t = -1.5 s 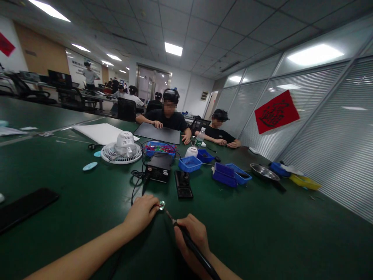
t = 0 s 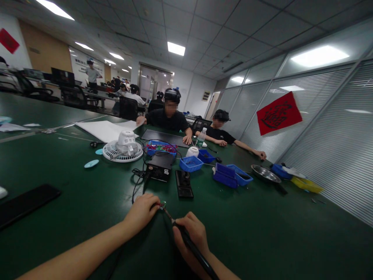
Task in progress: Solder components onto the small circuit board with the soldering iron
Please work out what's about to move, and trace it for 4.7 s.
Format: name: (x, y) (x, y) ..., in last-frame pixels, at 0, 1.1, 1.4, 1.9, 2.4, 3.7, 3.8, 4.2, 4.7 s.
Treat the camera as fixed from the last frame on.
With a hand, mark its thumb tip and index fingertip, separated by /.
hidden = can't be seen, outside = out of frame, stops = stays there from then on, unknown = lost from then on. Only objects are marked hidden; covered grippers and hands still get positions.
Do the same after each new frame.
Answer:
black soldering iron: (186, 236) (189, 229) (187, 233) (192, 227) (192, 229) (193, 222) stops
right hand: (176, 226)/(174, 226) (180, 219)/(178, 224) (178, 223)/(175, 225) (184, 219)/(182, 224) (182, 219)/(179, 223) (182, 217)/(181, 214) (182, 216)/(180, 213) (182, 213)/(179, 213) (181, 217)/(177, 218)

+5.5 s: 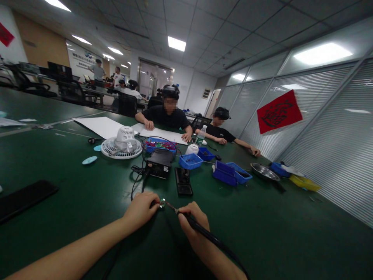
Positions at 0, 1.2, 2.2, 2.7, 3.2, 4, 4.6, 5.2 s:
black soldering iron: (191, 222) (194, 213) (193, 213) (194, 211) (192, 214) stops
right hand: (182, 214)/(179, 217) (182, 206)/(181, 209) (185, 207)/(181, 205) (185, 206)/(186, 208) (182, 208)/(184, 210) (182, 210)/(185, 212) (183, 211)/(185, 211) (182, 210)/(179, 208)

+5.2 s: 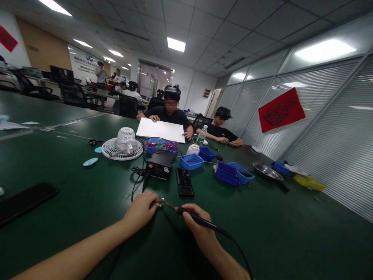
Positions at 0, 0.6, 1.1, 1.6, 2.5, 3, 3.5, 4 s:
black soldering iron: (192, 216) (194, 217) (193, 218) (192, 220) (192, 220) (189, 228) stops
right hand: (184, 212)/(181, 209) (186, 211)/(182, 210) (185, 213)/(183, 213) (185, 215)/(182, 216) (184, 214)/(183, 216) (181, 223)/(179, 223) (184, 221)/(181, 223) (184, 220)/(181, 222)

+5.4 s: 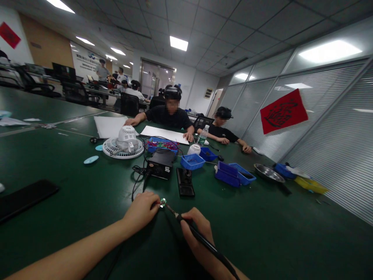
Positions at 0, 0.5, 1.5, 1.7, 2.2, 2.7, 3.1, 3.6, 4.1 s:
black soldering iron: (190, 227) (190, 227) (192, 216) (192, 216) (194, 216) (194, 214) (193, 217) stops
right hand: (184, 220)/(182, 223) (185, 222)/(183, 225) (184, 212)/(184, 213) (185, 213)/(184, 213) (186, 213)/(185, 214) (186, 214)/(184, 213) (187, 214)/(185, 215) (188, 214)/(188, 217) (187, 213)/(188, 216)

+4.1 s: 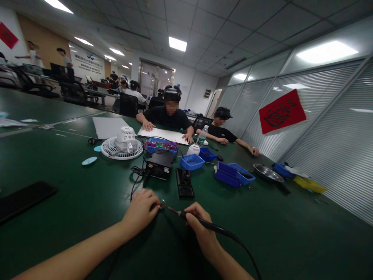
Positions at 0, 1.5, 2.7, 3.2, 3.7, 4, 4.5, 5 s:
black soldering iron: (194, 219) (192, 219) (194, 222) (193, 222) (191, 220) (191, 209) (191, 216) (190, 218)
right hand: (187, 214)/(188, 217) (184, 214)/(185, 217) (185, 215)/(185, 219) (183, 215)/(182, 218) (182, 212)/(182, 219) (181, 202)/(184, 210) (183, 207)/(184, 215) (181, 211)/(181, 215)

